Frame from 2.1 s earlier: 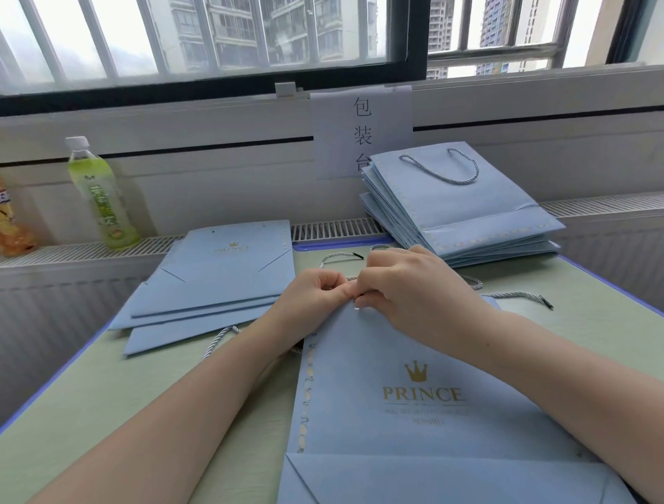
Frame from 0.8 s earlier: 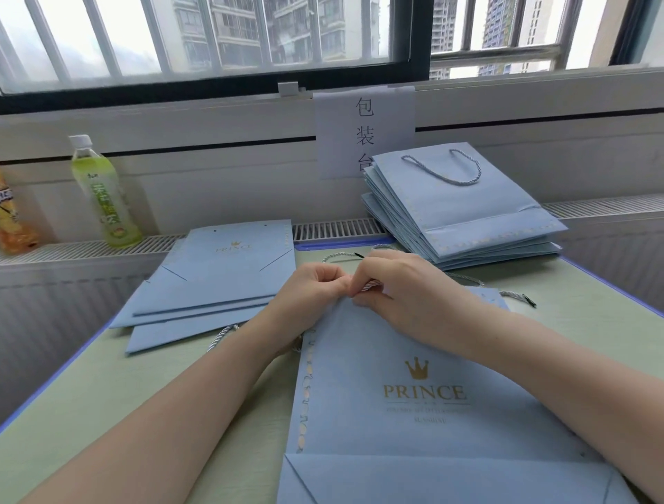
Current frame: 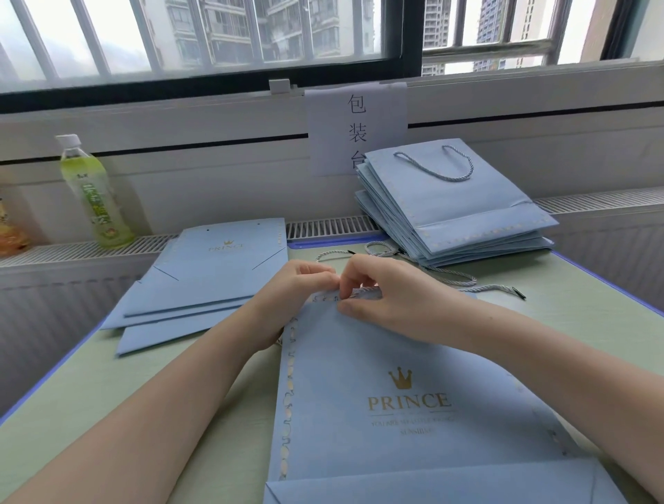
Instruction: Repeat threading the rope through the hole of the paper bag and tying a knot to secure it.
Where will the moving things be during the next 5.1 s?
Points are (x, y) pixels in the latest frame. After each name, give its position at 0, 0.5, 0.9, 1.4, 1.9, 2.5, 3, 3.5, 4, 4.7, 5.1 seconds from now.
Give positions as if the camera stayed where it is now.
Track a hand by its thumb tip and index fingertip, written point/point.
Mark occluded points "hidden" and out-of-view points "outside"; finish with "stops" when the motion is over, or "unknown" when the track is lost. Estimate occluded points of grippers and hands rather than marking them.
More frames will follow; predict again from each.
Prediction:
light blue PRINCE paper bag: (417, 428) (420, 427) (424, 418) (403, 396) (389, 411) (391, 408) (391, 408) (391, 408) (392, 410) (381, 436) (383, 436)
silver twisted rope with black tips: (365, 292) (367, 291) (365, 285) (378, 233) (350, 242) (351, 235) (352, 268) (372, 266) (387, 337) (368, 266) (372, 286)
left hand: (346, 284)/(344, 297) (349, 279)/(357, 298) (354, 261)/(361, 289) (310, 244)/(291, 277) (300, 242)/(290, 266) (325, 218)/(321, 250) (333, 228)/(351, 276) (356, 291)/(367, 287) (372, 303)/(369, 293) (352, 256)/(339, 264) (378, 257)/(374, 261)
right hand: (334, 305)/(342, 299) (339, 301)/(347, 293) (335, 292)/(357, 286) (381, 208)/(398, 239) (363, 237)/(368, 252) (368, 245)/(365, 254) (397, 226)/(379, 232) (399, 214)/(386, 213) (358, 323)/(367, 295) (404, 250)/(408, 255) (375, 242)/(366, 248)

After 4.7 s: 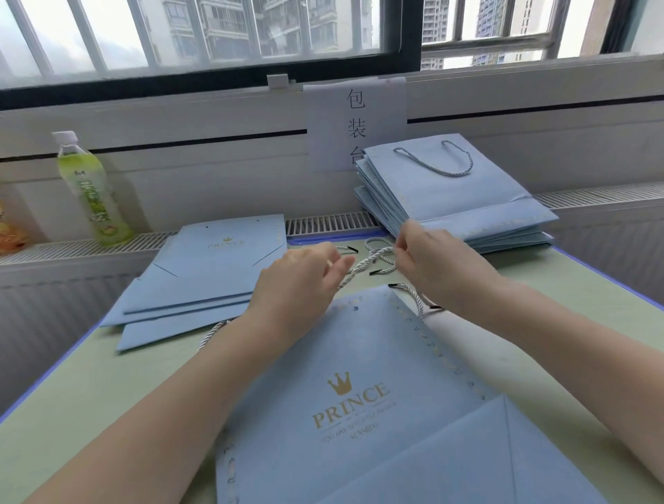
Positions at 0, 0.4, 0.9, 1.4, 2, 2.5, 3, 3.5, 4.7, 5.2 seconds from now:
silver twisted rope with black tips: (368, 262) (372, 282) (387, 265) (368, 366) (365, 371) (364, 378) stops
left hand: (352, 252)/(339, 261) (378, 253)/(374, 257) (383, 275)/(379, 288) (362, 280)/(357, 285) (346, 300)/(359, 307) (357, 298)/(350, 312) (362, 296)/(354, 308) (361, 291)/(358, 302) (350, 263)/(349, 294) (332, 307)/(351, 300)
right hand: (404, 246)/(408, 251) (375, 238)/(366, 244) (403, 246)/(373, 246) (381, 272)/(372, 281) (353, 293)/(346, 297) (343, 303)/(342, 309) (343, 309)/(343, 311) (346, 299)/(343, 306) (340, 295)/(341, 269) (338, 289)/(338, 267)

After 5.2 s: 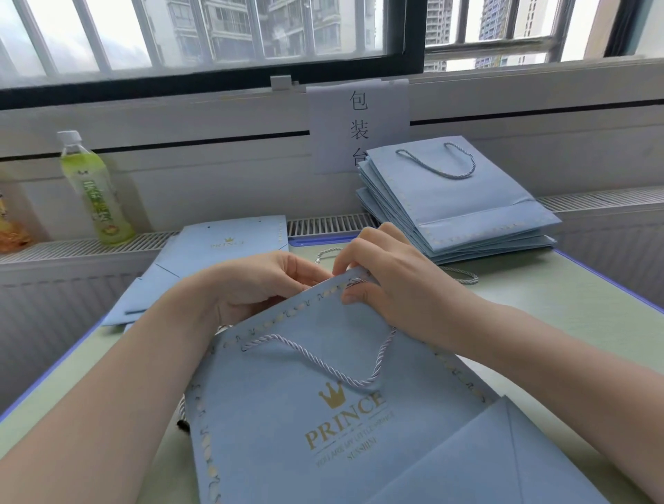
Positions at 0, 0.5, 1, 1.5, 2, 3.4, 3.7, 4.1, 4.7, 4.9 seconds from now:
light blue PRINCE paper bag: (379, 439) (394, 447) (396, 433) (405, 378) (421, 321) (414, 125) (332, 186) (323, 193) (444, 159) (456, 181)
silver twisted rope with black tips: (360, 383) (364, 393) (365, 372) (400, 290) (445, 228) (379, 82) (351, 132) (331, 115) (467, 80) (469, 134)
left hand: (330, 309)/(350, 302) (335, 315)/(342, 316) (334, 286)/(341, 286) (323, 231)/(314, 225) (354, 274)/(366, 275) (328, 208)/(319, 189) (295, 171)/(341, 182) (285, 223)/(294, 213) (347, 282)/(355, 261) (348, 289)/(355, 274)
right hand: (337, 291)/(337, 269) (332, 304)/(334, 279) (346, 303)/(360, 295) (413, 201)/(416, 215) (489, 159)/(488, 147) (407, 199)/(399, 183) (423, 229)/(379, 197) (387, 220)/(396, 230) (444, 209)/(440, 225) (465, 215)/(462, 230)

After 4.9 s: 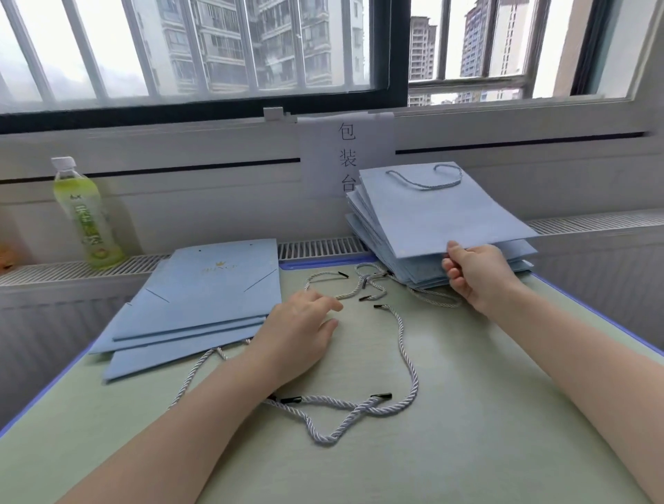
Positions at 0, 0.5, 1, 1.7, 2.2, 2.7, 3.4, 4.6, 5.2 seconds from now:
light blue PRINCE paper bag: (207, 286) (207, 286) (207, 286) (202, 286) (191, 287) (283, 317) (366, 390) (412, 440) (415, 437)
silver twisted rope with black tips: (415, 387) (415, 387) (415, 387) (411, 393) (415, 394) (407, 372) (476, 327) hidden (478, 343)
left hand: (337, 313)/(344, 297) (339, 318)/(343, 309) (303, 314)/(265, 297) (281, 303)/(255, 288) (281, 270)/(259, 290) (387, 303)/(360, 320) (275, 283)/(269, 300) (339, 334)/(359, 321) (357, 319)/(348, 333)
right hand: (448, 241)/(445, 255) (454, 245)/(452, 259) (339, 324)/(339, 298) (389, 311)/(361, 299) (376, 312)/(356, 308) (370, 262)/(376, 290) (403, 273)/(419, 300) (352, 290)/(346, 290) (341, 296)/(332, 300)

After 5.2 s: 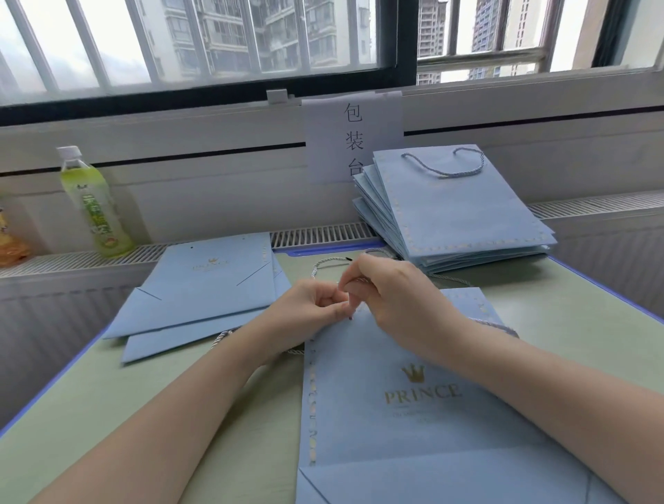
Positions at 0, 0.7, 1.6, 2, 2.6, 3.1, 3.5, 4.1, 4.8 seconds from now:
silver twisted rope with black tips: (496, 326) (490, 328) (496, 328) (489, 327) (488, 321) (360, 304) (481, 323) (359, 300) (365, 297)
left hand: (367, 304)/(357, 319) (348, 317)/(360, 316) (343, 325)/(355, 324) (356, 320)/(352, 311) (348, 319)/(355, 304) (348, 313)/(359, 314) (346, 319)/(360, 323) (347, 307)/(361, 295) (340, 298)/(351, 289)
right hand: (350, 281)/(341, 285) (346, 294)/(343, 304) (348, 301)/(340, 316) (347, 294)/(343, 298) (347, 301)/(336, 300) (344, 304)/(336, 302) (331, 317)/(326, 308) (345, 296)/(346, 290) (342, 302)/(333, 298)

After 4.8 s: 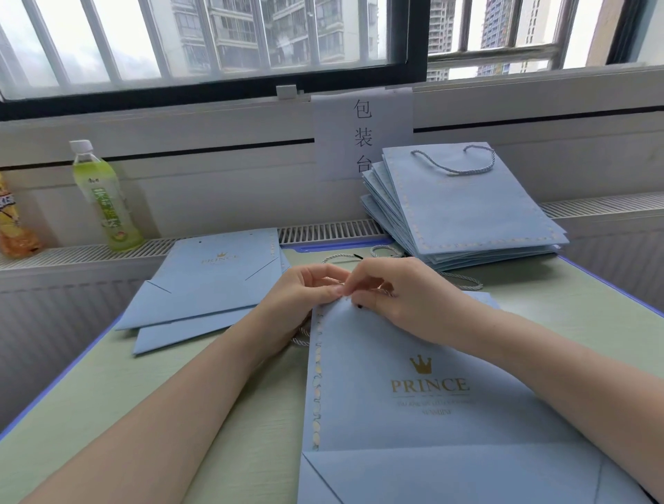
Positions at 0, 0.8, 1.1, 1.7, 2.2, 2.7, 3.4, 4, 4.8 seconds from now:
light blue PRINCE paper bag: (438, 418) (432, 423) (432, 423) (433, 433) (432, 424) (430, 413) (426, 410) (396, 404) (402, 415)
silver twisted rope with black tips: (373, 293) (363, 297) (363, 295) (364, 304) (370, 294) hidden hidden (362, 260) (347, 229)
left hand: (349, 294)/(360, 285) (318, 295)/(329, 295) (345, 275)/(332, 293) (359, 270)/(349, 311) (352, 261)/(358, 303) (352, 253)/(347, 297) (346, 250)/(339, 296) (292, 254)/(279, 278) (319, 223)/(329, 250)
right hand: (351, 298)/(342, 293) (341, 297)/(346, 293) (343, 296)/(346, 290) (331, 315)/(345, 298) (343, 305)/(350, 295) (344, 292)/(357, 289) (344, 288)/(360, 289) (379, 222)/(382, 232) (382, 240)/(372, 242)

